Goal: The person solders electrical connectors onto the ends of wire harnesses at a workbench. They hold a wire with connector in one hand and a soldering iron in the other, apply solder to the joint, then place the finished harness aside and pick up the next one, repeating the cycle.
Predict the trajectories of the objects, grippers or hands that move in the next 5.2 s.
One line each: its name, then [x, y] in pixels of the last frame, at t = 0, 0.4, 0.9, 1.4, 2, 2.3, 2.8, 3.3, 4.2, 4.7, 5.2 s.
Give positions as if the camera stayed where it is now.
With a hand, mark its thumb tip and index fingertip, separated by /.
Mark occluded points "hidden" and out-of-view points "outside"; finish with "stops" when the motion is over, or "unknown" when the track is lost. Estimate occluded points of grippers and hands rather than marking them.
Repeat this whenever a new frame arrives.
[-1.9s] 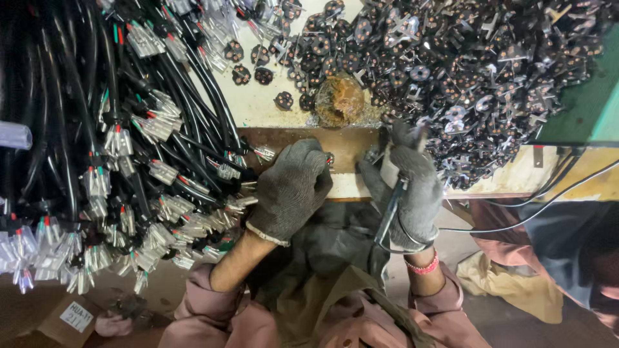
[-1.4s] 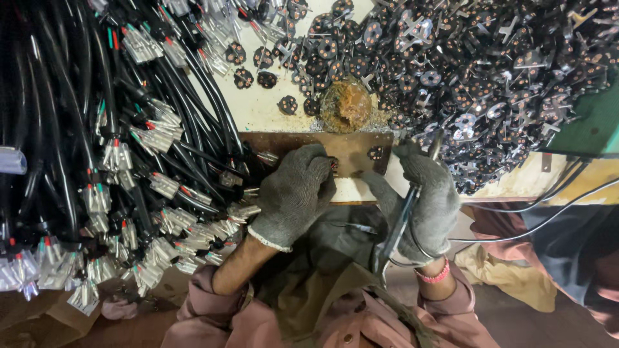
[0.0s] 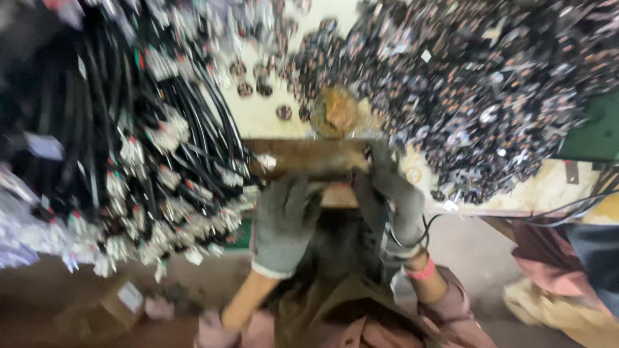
blue-handled soldering iron: [390, 215] [445, 207] [437, 196] [466, 224] [411, 220] [415, 223] [412, 233] [401, 230] [393, 208] [385, 211] [406, 231]
black wire harness: hidden hidden hidden [372, 216] [336, 197] [348, 204] [350, 206] [342, 200] [334, 133] [344, 173] [345, 170]
round black contact disc: [369, 152] [369, 152] [369, 152] [369, 152] [369, 152] [369, 152] [369, 152] [369, 152] [367, 156] [351, 161] [355, 161]
left hand: [313, 196]/[302, 179] [424, 189]/[442, 162] [155, 123]/[152, 111] [312, 248]/[322, 222] [328, 206]/[329, 199] [338, 214]/[338, 200] [343, 214]/[341, 202] [337, 205]/[340, 199] [336, 146]/[323, 142] [340, 178]/[335, 171] [346, 179]/[343, 169]
right hand: [368, 190]/[385, 186] [403, 189]/[407, 174] [416, 166]/[406, 163] [438, 188]/[424, 180] [399, 210]/[394, 191] [376, 212]/[380, 192] [361, 203]/[366, 195] [349, 215]/[363, 199] [366, 171]/[387, 167] [356, 176]/[373, 166] [372, 214]/[381, 196]

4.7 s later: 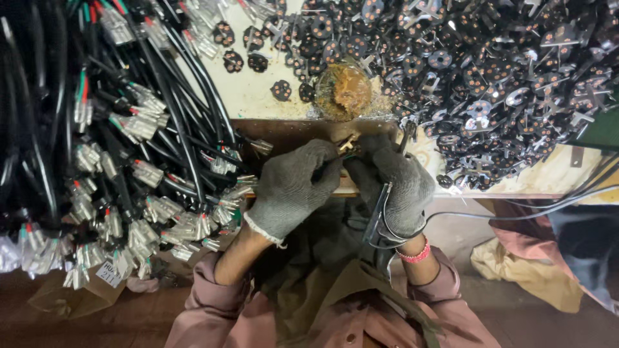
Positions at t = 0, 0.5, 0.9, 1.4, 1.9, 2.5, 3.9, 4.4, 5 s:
blue-handled soldering iron: [384, 198] [403, 217] [395, 218] [402, 216] [403, 211] [397, 217] [437, 243] [432, 223] [370, 227]
round black contact disc: [350, 146] [353, 146] [353, 146] [354, 145] [355, 143] [355, 141] [340, 155] [353, 153] [354, 149]
left hand: [336, 165]/[331, 157] [343, 165]/[340, 154] [345, 166]/[339, 156] [351, 167]/[347, 158] [351, 157]/[346, 152] [354, 161]/[346, 154] [337, 165]/[329, 164] [352, 167]/[347, 161] [353, 161]/[343, 158]
right hand: [352, 161]/[372, 150] [368, 200]/[377, 181] [368, 200]/[376, 183] [371, 198]/[379, 183] [367, 183]/[379, 168] [373, 196]/[382, 182] [401, 189]/[412, 172] [403, 189]/[410, 172] [354, 207]/[357, 189]

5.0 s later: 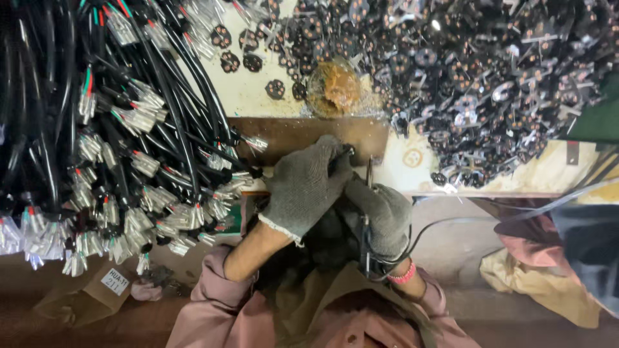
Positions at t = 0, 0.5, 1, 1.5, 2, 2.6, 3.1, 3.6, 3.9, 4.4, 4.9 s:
blue-handled soldering iron: [367, 227] [409, 204] [407, 198] [417, 209] [413, 201] [385, 207] [387, 202] [387, 199] [405, 195] [388, 230] [397, 220]
black wire harness: [339, 158] [339, 167] [345, 174] [350, 171] [310, 83] [341, 186] [348, 165] [346, 161] stops
round black contact disc: [348, 150] [342, 143] [343, 150] [342, 150] [341, 155] [340, 160] [351, 155] stops
left hand: [347, 161]/[338, 158] [334, 190]/[340, 170] [340, 182]/[344, 172] [338, 171]/[334, 162] [312, 94]/[308, 90] [338, 189]/[336, 184] [339, 172]/[338, 157] [343, 167]/[339, 156] [341, 168]/[337, 156] [344, 170]/[340, 157] [346, 166]/[341, 156]
right hand: [350, 208]/[353, 190] [362, 180]/[373, 172] [371, 175]/[389, 168] [383, 188]/[392, 172] [379, 170]/[407, 167] [365, 179]/[372, 163] [364, 166]/[369, 152] [353, 174]/[360, 148] [371, 189]/[383, 163] [368, 214]/[374, 201] [360, 174]/[371, 160]

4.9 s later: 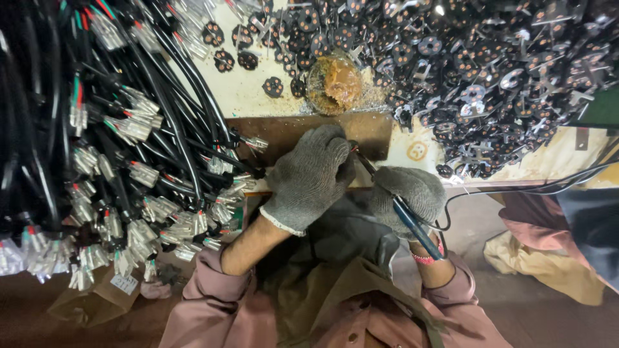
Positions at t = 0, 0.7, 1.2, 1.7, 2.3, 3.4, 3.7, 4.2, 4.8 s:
blue-handled soldering iron: [403, 213] [403, 215] [403, 217] [447, 209] [423, 206] [362, 213] [435, 235] [379, 187] [430, 182]
black wire harness: [351, 152] hidden hidden [349, 151] [330, 152] [333, 152] [330, 152] [352, 144] hidden
round black contact disc: [353, 146] [355, 152] [354, 148] [352, 148] [332, 148] [336, 147] [333, 148] hidden hidden
left hand: [349, 160]/[344, 150] [352, 172]/[347, 155] [348, 160]/[343, 157] [345, 162]/[339, 155] [331, 156]/[323, 154] [333, 158]/[326, 151] [330, 158]/[326, 154] [341, 159]/[342, 143] [406, 158]/[401, 123]
right hand: [364, 168]/[375, 152] [372, 198]/[380, 187] [371, 195]/[378, 183] [393, 182]/[405, 172] [402, 150]/[404, 154] [371, 169]/[357, 139] [395, 187]/[401, 165] [364, 167]/[369, 146] [397, 140]/[415, 131]

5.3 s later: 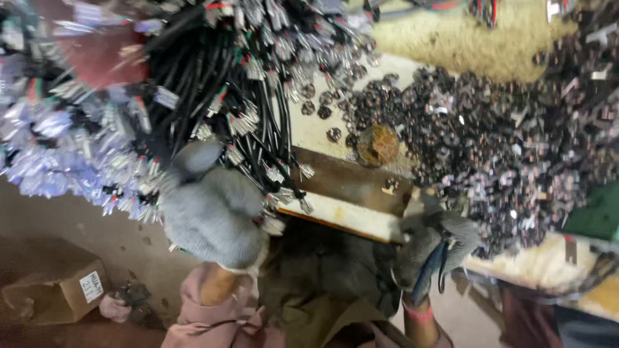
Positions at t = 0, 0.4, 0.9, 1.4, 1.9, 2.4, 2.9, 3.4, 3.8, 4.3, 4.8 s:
blue-handled soldering iron: [432, 263] [472, 294] [408, 275] [410, 280] [416, 276] [415, 271] [422, 262] [417, 257] [412, 253] [416, 258] [407, 272]
black wire harness: hidden [394, 251] [363, 221] [363, 237] [365, 240] [369, 240] [373, 234] [362, 187] [361, 200] [370, 203] [370, 206]
round black contact disc: [391, 185] [391, 185] [391, 185] [391, 185] [391, 185] [391, 185] [391, 185] [391, 185] [387, 192] [379, 194] [378, 195]
left hand: [239, 201]/[237, 187] [353, 263]/[358, 257] [355, 225]/[356, 220] [351, 235]/[355, 216] [355, 243]/[357, 237] [362, 245]/[365, 238] [365, 238]/[365, 233] [362, 193]/[355, 188] [358, 197]/[351, 194] [367, 209]/[362, 204] [368, 210]/[361, 208]
right hand: [414, 219]/[437, 218] [419, 236]/[451, 240] [383, 237]/[410, 227] [369, 245]/[388, 239] [393, 259]/[399, 239] [383, 248]/[404, 235] [385, 236]/[410, 228] [396, 217]/[404, 216] [389, 219]/[410, 210] [380, 231]/[400, 214] [379, 246]/[396, 229]

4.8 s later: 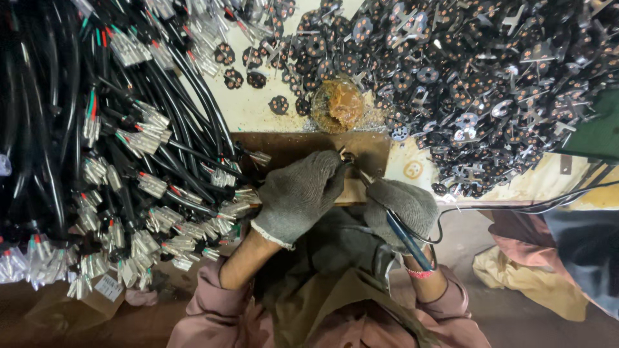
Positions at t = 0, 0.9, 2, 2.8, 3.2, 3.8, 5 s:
blue-handled soldering iron: [397, 222] [401, 221] [396, 224] [457, 244] [416, 243] [381, 225] [405, 210]
black wire harness: [342, 164] hidden hidden hidden hidden [344, 176] [348, 185]
round black contact disc: [347, 158] [349, 158] [349, 159] [336, 168] [351, 169] [349, 169] [351, 158]
left hand: [341, 170]/[333, 169] [344, 176]/[343, 166] [347, 187]/[344, 162] [335, 182]/[332, 175] [348, 184]/[343, 181] [336, 179]/[336, 174] [345, 194]/[345, 185]
right hand: [362, 202]/[376, 181] [368, 203]/[377, 185] [366, 214]/[376, 196] [425, 214]/[422, 203] [385, 208]/[386, 198] [352, 208]/[359, 185] [360, 190]/[366, 182]

